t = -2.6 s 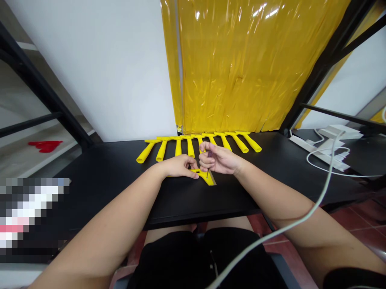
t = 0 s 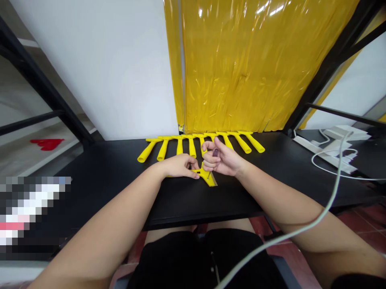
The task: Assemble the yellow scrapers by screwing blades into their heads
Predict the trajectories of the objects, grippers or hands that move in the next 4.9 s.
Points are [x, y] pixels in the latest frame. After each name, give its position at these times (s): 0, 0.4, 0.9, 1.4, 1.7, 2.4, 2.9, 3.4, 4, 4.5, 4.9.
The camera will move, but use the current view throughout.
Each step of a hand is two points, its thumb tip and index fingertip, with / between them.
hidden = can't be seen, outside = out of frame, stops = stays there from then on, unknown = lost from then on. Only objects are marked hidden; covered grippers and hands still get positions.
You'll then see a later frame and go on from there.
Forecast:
yellow scraper: [194, 171] [192, 169] [193, 167] [191, 161] [189, 159] [193, 163] [193, 165] [186, 157] [179, 148] stops
metal blade with yellow clamp plate: [213, 179] [213, 179] [213, 171] [216, 171] [220, 172] [222, 176] stops
small screwdriver: [212, 161] [219, 151] [229, 169] [231, 167] [223, 158] [214, 151] [211, 155] [219, 162] [209, 162] [219, 160] [213, 167]
left hand: [200, 179]/[197, 173] [199, 177]/[197, 172] [200, 175]/[198, 169] [198, 168]/[193, 164] [197, 167]/[193, 163] [200, 170]/[196, 165] [200, 171]/[195, 167] [193, 163]/[188, 159] [187, 153]/[181, 151] stops
right hand: [211, 135]/[205, 151] [212, 142]/[215, 145] [207, 165]/[209, 162] [212, 166]/[212, 165] [217, 168]/[220, 166] [205, 160]/[204, 151] [204, 160]/[202, 160] [215, 171]/[213, 170] [205, 168]/[204, 169] [214, 168]/[213, 168] [207, 179]/[205, 178]

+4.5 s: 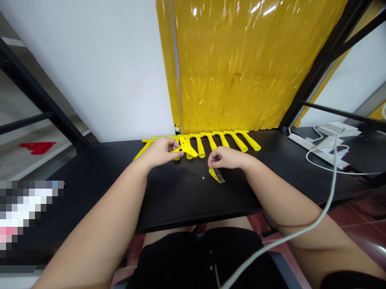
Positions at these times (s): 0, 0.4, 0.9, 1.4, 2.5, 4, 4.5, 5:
yellow scraper: [176, 149] [176, 149] [176, 149] [177, 151] [186, 153] [174, 148] stops
small screwdriver: [216, 160] [211, 167] [208, 172] [218, 161] [213, 149] [218, 162] stops
small silver screw: [203, 177] [203, 177] [201, 179] hidden hidden [206, 167] stops
left hand: [184, 155]/[179, 152] [183, 154]/[177, 151] [183, 155]/[177, 152] [184, 157]/[179, 154] [195, 155]/[188, 154] [182, 150]/[176, 148] stops
right hand: [211, 168]/[210, 168] [204, 179]/[203, 177] [205, 180]/[200, 181] [216, 169]/[213, 170] [201, 156]/[201, 152] [213, 164]/[212, 166] [206, 166]/[207, 168] [213, 166]/[211, 168]

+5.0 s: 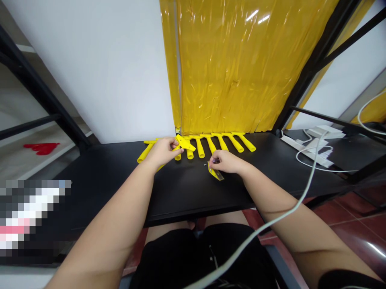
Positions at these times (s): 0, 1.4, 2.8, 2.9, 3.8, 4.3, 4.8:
yellow scraper: [175, 149] [176, 149] [171, 157] [172, 157] [222, 132] [256, 139] [256, 141]
metal blade with yellow clamp plate: [216, 173] [213, 169] [261, 141] stops
small screwdriver: [216, 161] [222, 173] hidden hidden hidden hidden hidden
left hand: [183, 151]/[177, 149] [183, 152]/[178, 150] [185, 144]/[182, 147] [184, 142]/[182, 146] [192, 145]/[185, 136] [191, 147]/[188, 144] [190, 148]/[188, 146]
right hand: [212, 165]/[210, 167] [217, 175]/[216, 177] [264, 145]/[264, 145] [264, 144]/[264, 143] [226, 140]/[226, 136] [252, 139]/[257, 139] [253, 139]/[257, 137]

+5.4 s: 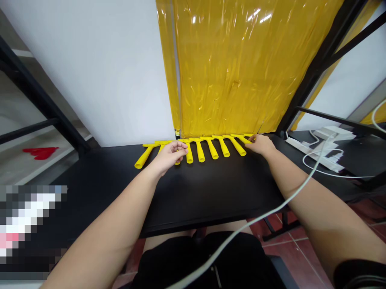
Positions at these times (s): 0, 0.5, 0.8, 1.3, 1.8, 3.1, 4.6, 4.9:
yellow scraper: [247, 143] [216, 135] [182, 150] [188, 165] [193, 174] stops
small screwdriver: hidden hidden hidden [221, 139] [206, 151] stops
left hand: [188, 152]/[187, 148] [196, 152]/[196, 148] [185, 143]/[184, 141] [197, 170]/[192, 169] [199, 179]/[197, 177] stops
right hand: [246, 146]/[249, 142] [223, 143]/[225, 136] [193, 168]/[190, 157] [220, 136]/[219, 131] [205, 151]/[207, 141] [201, 149]/[207, 148] [205, 140]/[207, 145] [205, 137]/[201, 144]

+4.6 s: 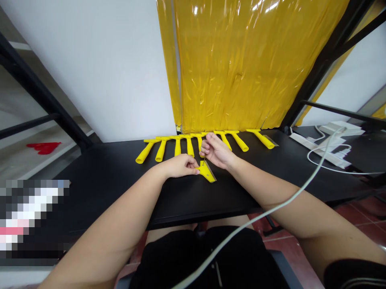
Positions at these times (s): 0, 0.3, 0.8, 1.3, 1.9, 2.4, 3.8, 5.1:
right hand: [207, 134]/[208, 140] [207, 131]/[202, 138] [207, 134]/[207, 141] [201, 141]/[202, 145] [206, 135]/[203, 138] [205, 138]/[202, 141] [203, 142]/[200, 145] [210, 129]/[210, 141]

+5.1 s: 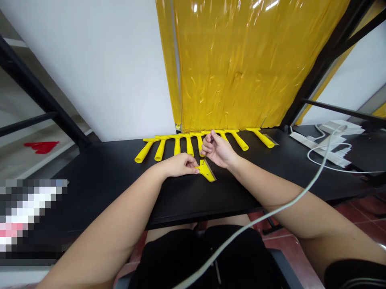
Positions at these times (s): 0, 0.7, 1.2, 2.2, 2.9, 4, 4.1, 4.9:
small screwdriver: [207, 149] [206, 149] [208, 148] [210, 147] [210, 158] stops
right hand: [210, 128]/[210, 140] [209, 131]/[211, 138] [209, 129]/[210, 139] [213, 126]/[211, 138] [207, 141]/[211, 148] [211, 142]/[210, 150] [211, 139]/[210, 148] [209, 139]/[211, 148]

